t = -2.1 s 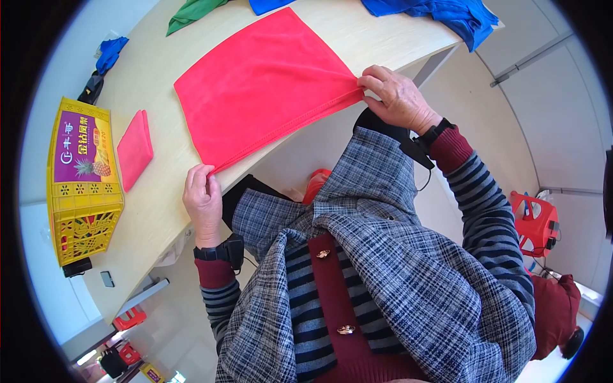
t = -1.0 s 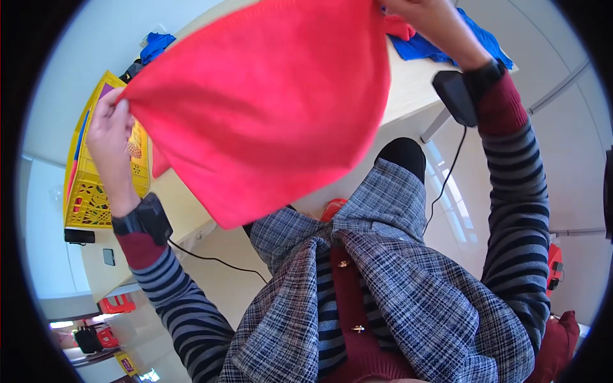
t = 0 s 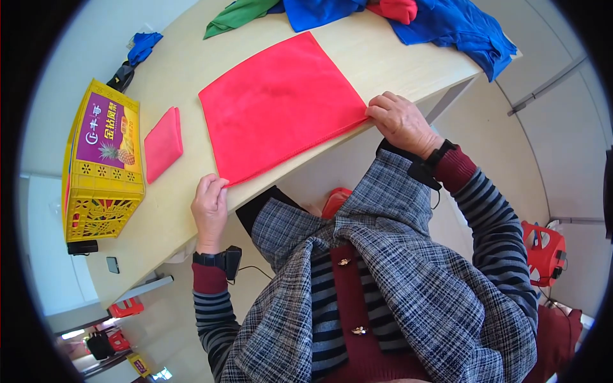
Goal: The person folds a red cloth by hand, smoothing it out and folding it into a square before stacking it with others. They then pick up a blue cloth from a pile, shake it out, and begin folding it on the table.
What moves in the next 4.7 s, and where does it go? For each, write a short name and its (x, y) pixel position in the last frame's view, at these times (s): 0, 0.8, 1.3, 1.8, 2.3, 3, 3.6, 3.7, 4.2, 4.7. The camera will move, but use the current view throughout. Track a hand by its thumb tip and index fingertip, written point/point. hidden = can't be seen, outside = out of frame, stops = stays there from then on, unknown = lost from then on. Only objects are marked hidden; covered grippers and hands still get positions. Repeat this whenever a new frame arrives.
red cloth: (278, 107) (281, 107) (281, 112) (280, 112) (276, 113) (273, 108) (279, 113) (279, 113) (276, 127) (272, 112)
left hand: (222, 190)/(223, 183) (246, 151)/(229, 130) (256, 118)/(240, 96) (229, 127)/(213, 112) (250, 92)/(237, 78) (250, 141)/(233, 120) (247, 179)/(228, 153) (253, 187)/(235, 158) (241, 213)/(238, 205) (202, 130)/(202, 130)
right hand: (373, 120)/(371, 113) (302, 114)/(309, 82) (286, 97)/(292, 69) (310, 75)/(318, 52) (275, 69)/(281, 49) (297, 118)/(294, 86) (362, 105)/(362, 75) (357, 118)/(353, 85) (377, 133)/(363, 121) (318, 59)/(321, 61)

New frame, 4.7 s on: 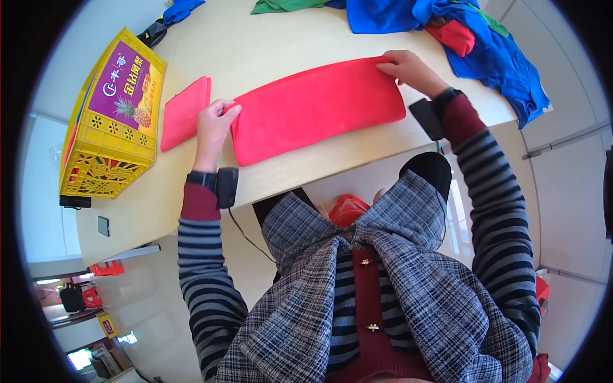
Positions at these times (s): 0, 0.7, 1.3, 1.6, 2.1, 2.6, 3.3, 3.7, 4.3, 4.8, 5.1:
red cloth: (316, 107) (314, 107) (318, 126) (321, 128) (326, 123) (327, 121) (324, 124) stops
left hand: (238, 106)/(238, 107) (246, 134)/(233, 119) (244, 164)/(230, 144) (248, 145)/(239, 129) (282, 113)/(270, 113) (314, 143)/(310, 118) (307, 167)/(299, 138) (297, 145)/(285, 120) (264, 141)/(243, 121) (278, 142)/(260, 119) (250, 130)/(237, 116)
right hand: (379, 68)/(379, 69) (387, 94)/(392, 78) (400, 113)/(400, 97) (391, 117)/(391, 94) (351, 138)/(357, 106) (355, 136)/(362, 109) (345, 133)/(347, 105) (336, 131)/(341, 101) (361, 115)/(374, 87) (352, 117)/(362, 87) (351, 116)/(363, 87)

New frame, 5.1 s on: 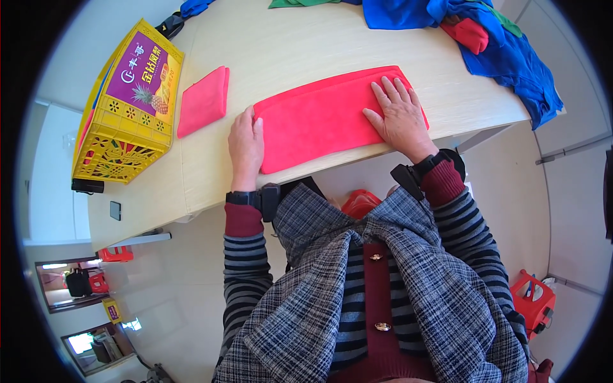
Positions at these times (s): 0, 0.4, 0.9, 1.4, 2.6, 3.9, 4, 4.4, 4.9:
red cloth: (336, 117) (337, 117) (337, 113) (337, 112) (326, 113) (355, 109) (356, 109) (354, 102) (349, 108)
left hand: (266, 120)/(253, 106) (259, 116)/(253, 117) (287, 121)/(276, 105) (331, 136)/(319, 106) (255, 118)/(250, 102) (340, 95)/(336, 83) (335, 106)/(332, 92) (349, 136)/(347, 107) (350, 138)/(342, 107)
right hand: (365, 109)/(377, 82) (366, 109)/(378, 82) (366, 110)/(377, 84) (363, 97)/(374, 73) (336, 129)/(338, 104) (341, 177)/(334, 159) (342, 177)/(335, 159) (350, 144)/(349, 117) (341, 110)/(347, 83)

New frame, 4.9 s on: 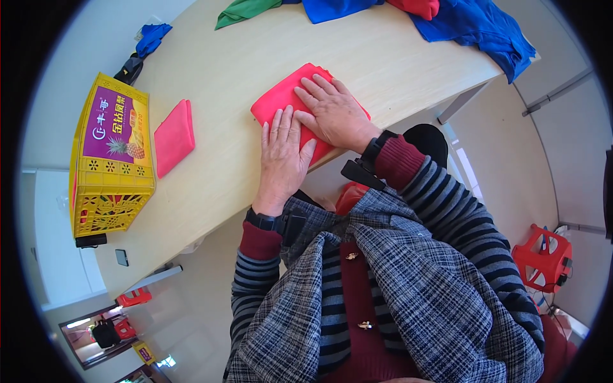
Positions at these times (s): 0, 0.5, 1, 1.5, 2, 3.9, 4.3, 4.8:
left hand: (313, 141)/(297, 112) (289, 114)/(275, 92) (292, 121)/(273, 99) (315, 159)/(296, 128) (310, 156)/(298, 133) (305, 167)/(301, 137) (301, 179)/(300, 145) (322, 113)/(309, 85)
right hand: (298, 116)/(299, 87) (291, 107)/(288, 80) (297, 99)/(296, 76) (301, 115)/(298, 87) (326, 145)/(303, 113) (297, 131)/(290, 101) (315, 123)/(315, 91) (324, 119)/(324, 90)

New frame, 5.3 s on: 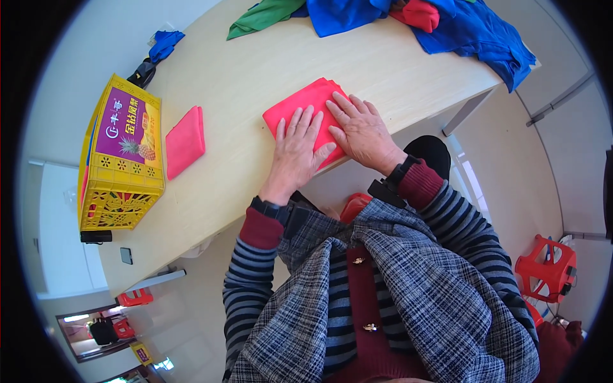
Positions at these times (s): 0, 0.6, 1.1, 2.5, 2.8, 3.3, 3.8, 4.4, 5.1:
left hand: (332, 143)/(318, 110) (323, 172)/(315, 135) (321, 171)/(307, 138) (314, 176)/(307, 145) (300, 177)/(296, 148) (291, 174)/(288, 146) (274, 164)/(272, 139) (312, 149)/(300, 123) (300, 152)/(285, 129)

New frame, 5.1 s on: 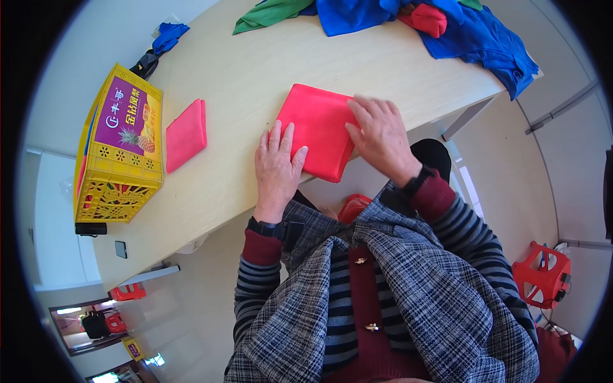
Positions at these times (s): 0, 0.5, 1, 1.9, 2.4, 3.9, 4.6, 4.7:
red cloth: (317, 130) (312, 126) (311, 126) (311, 125) (307, 128) (188, 143) (180, 125) (180, 129)
left hand: (305, 149)/(290, 125) (301, 168)/(291, 149) (302, 133)/(288, 111) (311, 138)/(288, 115) (302, 143)/(282, 120) (166, 151)/(172, 143) (168, 133)/(175, 129) (169, 135)/(177, 130)
right hand: (349, 125)/(352, 100) (331, 124)/(330, 100) (301, 134)/(297, 107) (299, 140)/(297, 109) (315, 123)/(318, 94) (337, 135)/(328, 115) stops

